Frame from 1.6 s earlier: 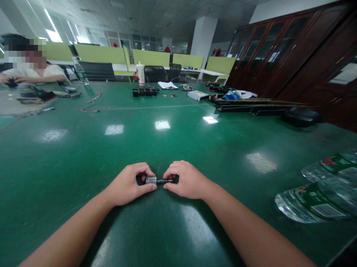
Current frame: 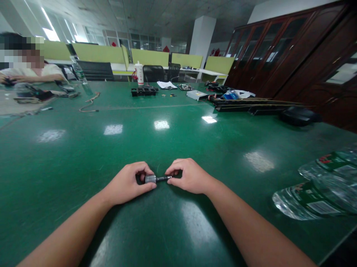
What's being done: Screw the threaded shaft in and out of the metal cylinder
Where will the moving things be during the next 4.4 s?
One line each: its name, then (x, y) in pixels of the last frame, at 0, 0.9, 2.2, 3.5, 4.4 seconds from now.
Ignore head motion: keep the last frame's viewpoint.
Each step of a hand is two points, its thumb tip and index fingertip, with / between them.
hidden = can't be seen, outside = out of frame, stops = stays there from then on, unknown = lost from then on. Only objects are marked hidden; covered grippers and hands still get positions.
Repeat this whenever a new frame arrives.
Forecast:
black spiral threaded piece: (170, 177) (164, 180) (165, 180) (179, 172) (165, 178)
right hand: (169, 182)/(165, 178) (160, 185)/(156, 181) (165, 184)/(161, 182) (176, 178)/(175, 175) (163, 182)/(159, 180)

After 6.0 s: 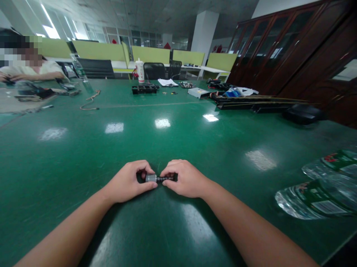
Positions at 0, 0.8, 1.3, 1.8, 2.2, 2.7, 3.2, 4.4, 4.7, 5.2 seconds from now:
black spiral threaded piece: (166, 178) (167, 179) (175, 176) (178, 173) (165, 178) (165, 179) (165, 179) (169, 178) (171, 177) (172, 177)
right hand: (165, 183)/(160, 180) (167, 183)/(163, 181) (172, 181)/(170, 179) (175, 178)/(174, 176) (162, 184)/(159, 179) (161, 184)/(157, 180) (161, 184)/(159, 182) (168, 183)/(165, 181) stops

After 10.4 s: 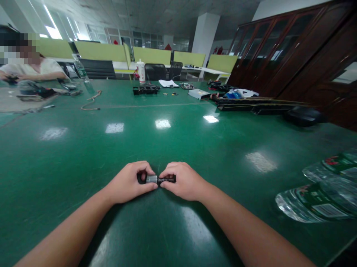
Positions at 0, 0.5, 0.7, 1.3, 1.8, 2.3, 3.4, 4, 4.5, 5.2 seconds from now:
black spiral threaded piece: (166, 179) (167, 180) (168, 180) (175, 177) (180, 174) (166, 180) (167, 179) (169, 179) stops
right hand: (162, 185)/(159, 182) (164, 184)/(162, 182) (167, 184)/(164, 182) (172, 183)/(169, 181) (176, 180)/(174, 178) (163, 181)/(159, 180) (165, 183)/(162, 182) (168, 183)/(165, 181) stops

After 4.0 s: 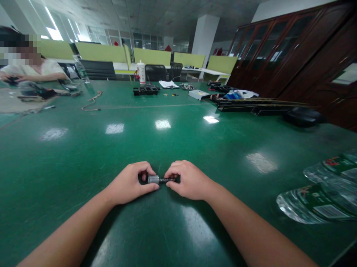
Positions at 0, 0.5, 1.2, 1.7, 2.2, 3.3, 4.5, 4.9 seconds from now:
black spiral threaded piece: (170, 179) (170, 179) (171, 179) (174, 178) (182, 169) (166, 180) (169, 180) (173, 179)
right hand: (168, 183)/(165, 182) (169, 183)/(166, 182) (170, 183)/(167, 182) (172, 182)/(168, 181) (181, 173)/(177, 171) (162, 184)/(159, 181) (168, 185)/(164, 182) (172, 184)/(168, 182)

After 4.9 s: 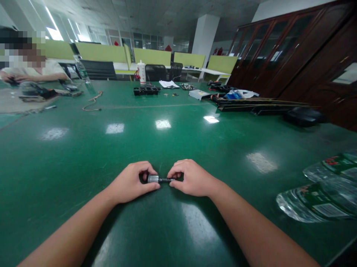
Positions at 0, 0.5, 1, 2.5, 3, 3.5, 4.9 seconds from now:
black spiral threaded piece: (173, 179) (180, 175) (174, 178) (167, 180) stops
right hand: (172, 184)/(168, 181) (180, 180)/(175, 178) (172, 184)/(168, 180) (164, 184)/(159, 181) (167, 185)/(161, 182) (168, 185)/(163, 182) (164, 185)/(160, 180)

